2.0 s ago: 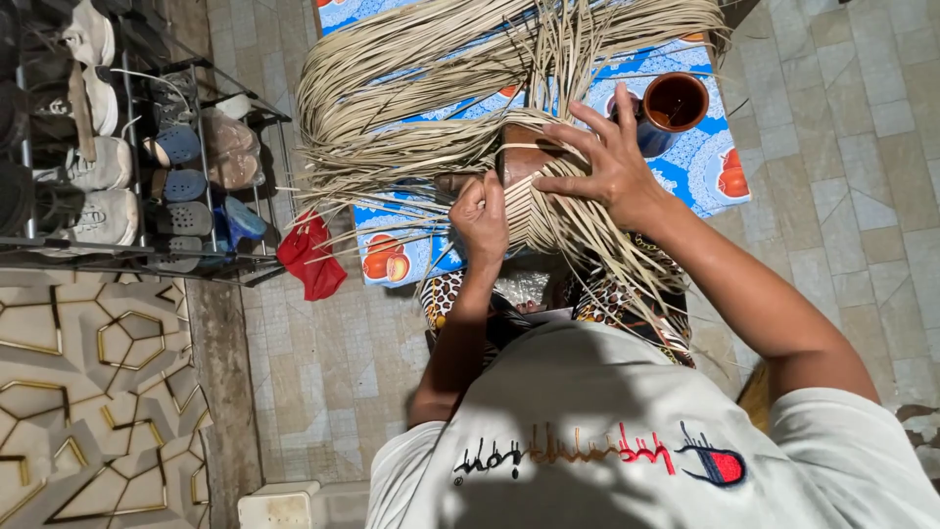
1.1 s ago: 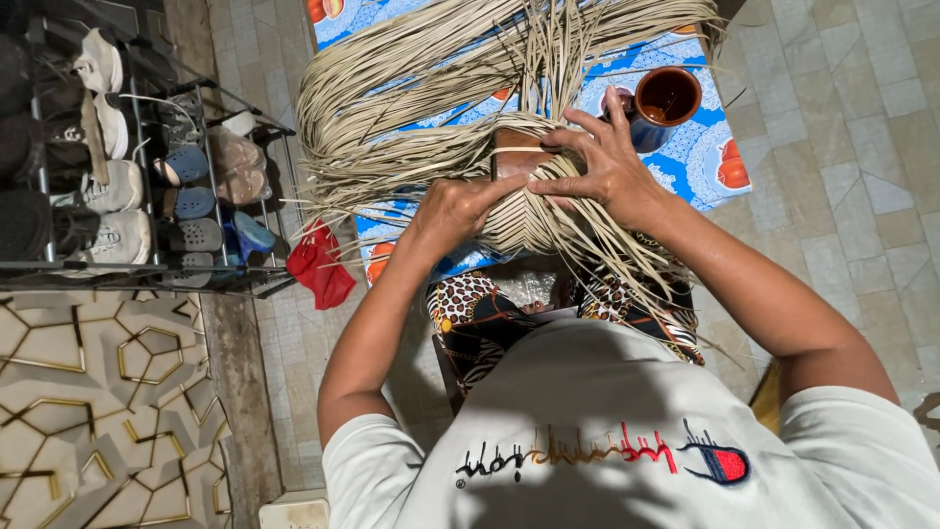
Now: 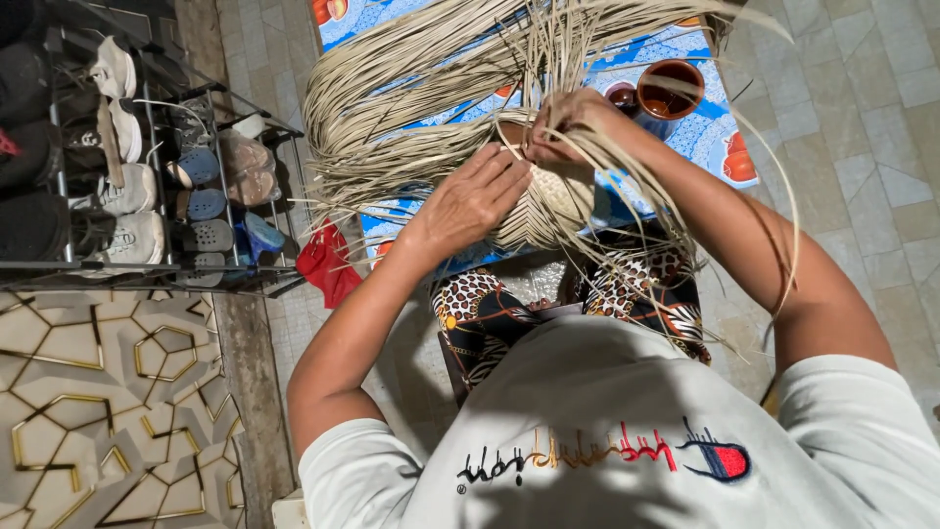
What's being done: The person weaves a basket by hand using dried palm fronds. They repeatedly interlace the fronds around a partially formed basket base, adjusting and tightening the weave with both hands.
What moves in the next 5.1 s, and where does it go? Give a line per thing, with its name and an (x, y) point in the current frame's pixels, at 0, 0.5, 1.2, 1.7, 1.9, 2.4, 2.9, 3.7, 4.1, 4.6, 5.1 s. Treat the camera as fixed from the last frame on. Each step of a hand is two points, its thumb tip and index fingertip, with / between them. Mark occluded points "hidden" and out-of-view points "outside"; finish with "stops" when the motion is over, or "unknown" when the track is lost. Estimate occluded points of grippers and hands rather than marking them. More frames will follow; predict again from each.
right hand: (531, 142)/(533, 146) (550, 146)/(544, 142) (512, 148)/(509, 132) (551, 165)/(549, 149) (547, 180)/(547, 167) (533, 146)/(535, 146) (576, 181)/(556, 181) (560, 215)/(535, 147) (554, 133)/(542, 142) (537, 151)/(532, 150) (545, 134)/(539, 144)

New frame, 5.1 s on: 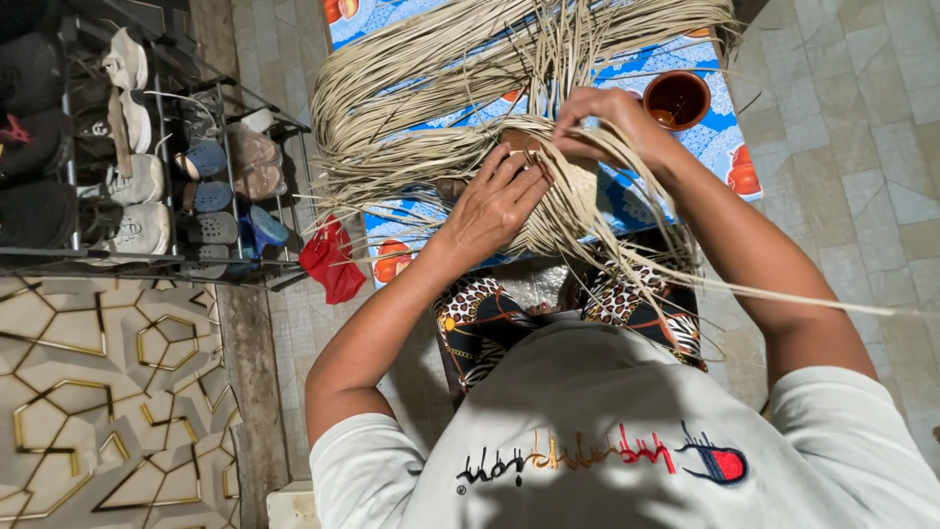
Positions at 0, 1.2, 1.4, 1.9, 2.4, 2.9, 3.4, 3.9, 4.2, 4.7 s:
left hand: (516, 188)/(549, 174) (528, 184)/(547, 175) (529, 183)/(544, 175) (532, 181)/(551, 168) (523, 178)/(549, 167) (535, 182)/(543, 182) (515, 158)/(534, 98) (491, 95)/(475, 84) (447, 82)/(439, 64) (609, 201)/(597, 151)
right hand: (562, 131)/(555, 142) (554, 139)/(551, 145) (567, 153)/(558, 145) (576, 174)/(568, 166) (568, 155)/(564, 100) (589, 177)/(569, 186) (610, 235)/(548, 252) (787, 323)/(774, 357) (733, 179)/(719, 169) (581, 130)/(575, 132)

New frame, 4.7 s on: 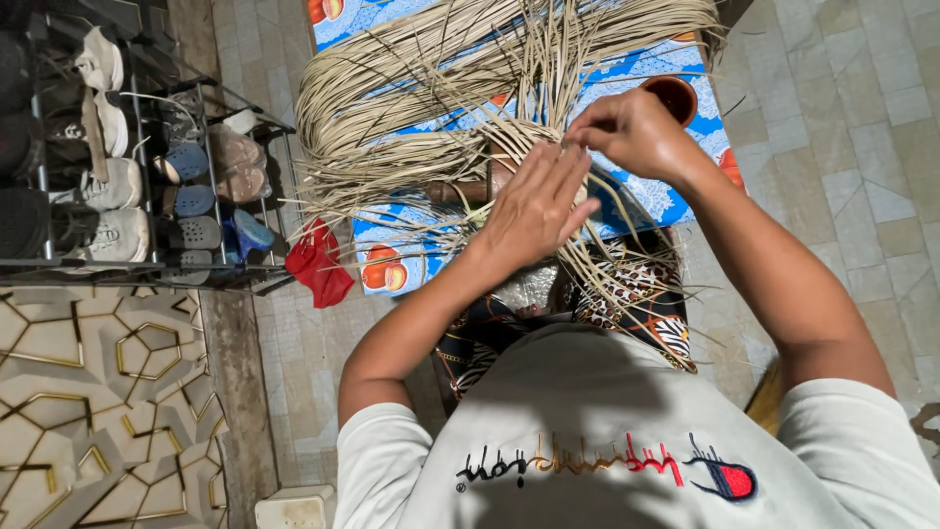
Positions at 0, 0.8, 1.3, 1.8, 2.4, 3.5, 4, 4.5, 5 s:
left hand: (601, 207)/(590, 157) (602, 249)/(591, 200) (598, 244)/(593, 199) (596, 240)/(595, 200) (594, 236)/(597, 200) (594, 234)/(593, 199) (508, 157)/(508, 123) (504, 165)/(507, 166) (511, 190)/(510, 178)
right hand: (573, 135)/(567, 138) (556, 155)/(558, 162) (558, 161)/(552, 158) (558, 165)/(559, 167) (570, 166)/(574, 164) (443, 11)/(439, 81) (548, 66)/(536, 24) (552, 189)/(550, 164) (524, 236)/(519, 209)

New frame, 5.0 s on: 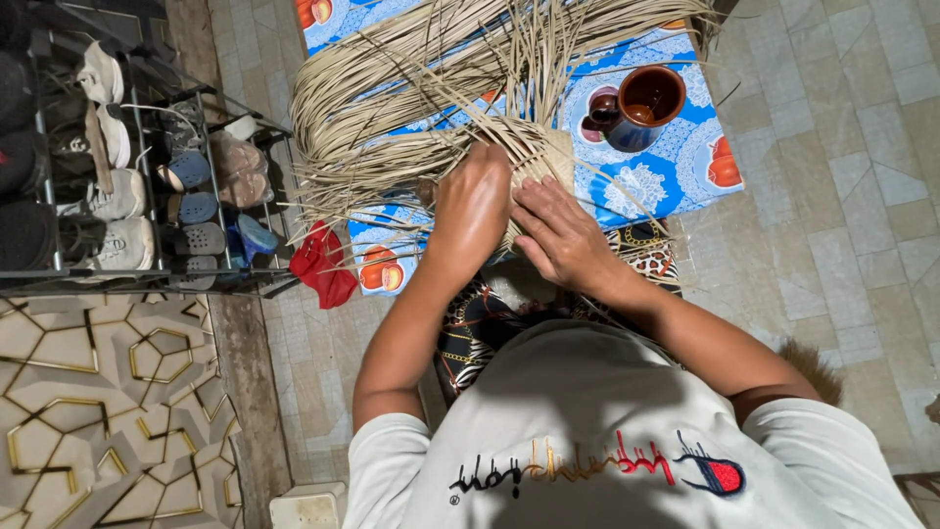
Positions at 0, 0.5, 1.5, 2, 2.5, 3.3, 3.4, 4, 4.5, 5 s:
left hand: (501, 190)/(499, 179) (474, 191)/(472, 192) (466, 186)/(478, 218) (462, 189)/(467, 222) (463, 187)/(465, 222) (462, 192)/(459, 229) stops
right hand: (514, 238)/(507, 210) (504, 231)/(499, 198) (626, 176)/(627, 149) (548, 239)/(543, 136) (503, 166)/(508, 170) (537, 181)/(512, 107) (533, 180)/(508, 107) (507, 188)/(535, 88) (556, 162)/(563, 76) (538, 168)/(554, 86)

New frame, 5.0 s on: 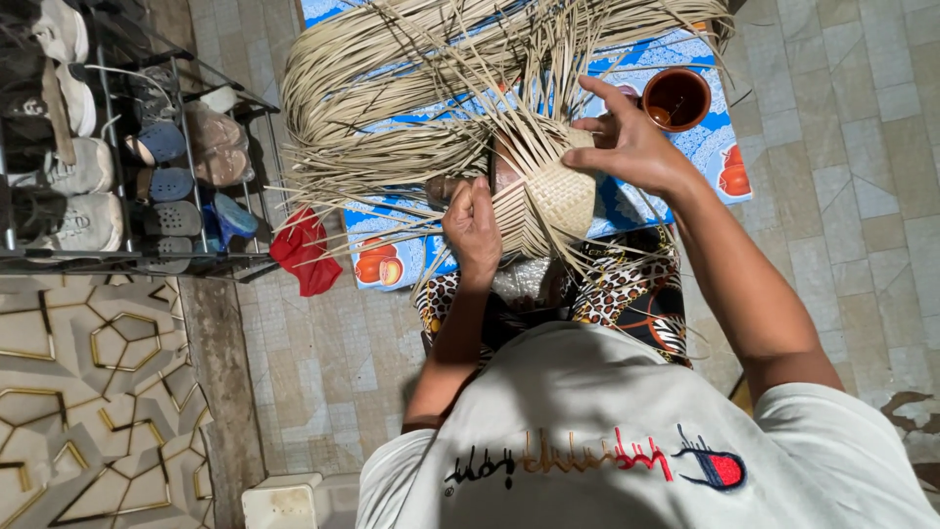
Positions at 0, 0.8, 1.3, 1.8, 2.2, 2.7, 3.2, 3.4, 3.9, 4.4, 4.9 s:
right hand: (563, 161)/(581, 76) (536, 176)/(590, 92) (534, 177)/(587, 98) (535, 171)/(595, 93) (569, 150)/(590, 101) (523, 83)/(548, 113) (463, 150)/(502, 107) (477, 124)/(496, 106) (507, 93)/(503, 56) (691, 288)/(694, 284) (650, 229)/(668, 126)

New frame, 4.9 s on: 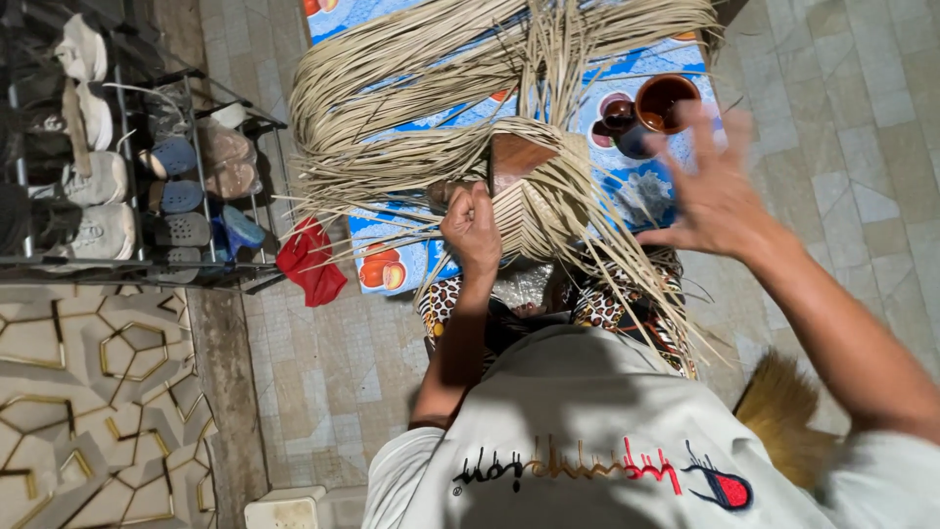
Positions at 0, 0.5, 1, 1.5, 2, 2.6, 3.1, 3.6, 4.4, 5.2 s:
left hand: (481, 191)/(480, 225) (476, 189)/(474, 224) (477, 188)/(473, 224) (480, 185)/(479, 223) (519, 201)/(514, 183) (523, 218)/(521, 193) (520, 217)/(519, 185) (517, 219)/(523, 180) stops
right hand: (645, 237)/(659, 138) (544, 157)/(512, 156) (534, 187)/(526, 194) (531, 204)/(524, 196) (536, 200)/(527, 193) (517, 161)/(511, 159) (540, 187)/(537, 181) (509, 145)/(513, 150) (516, 155)/(520, 143) (547, 149)/(537, 149)

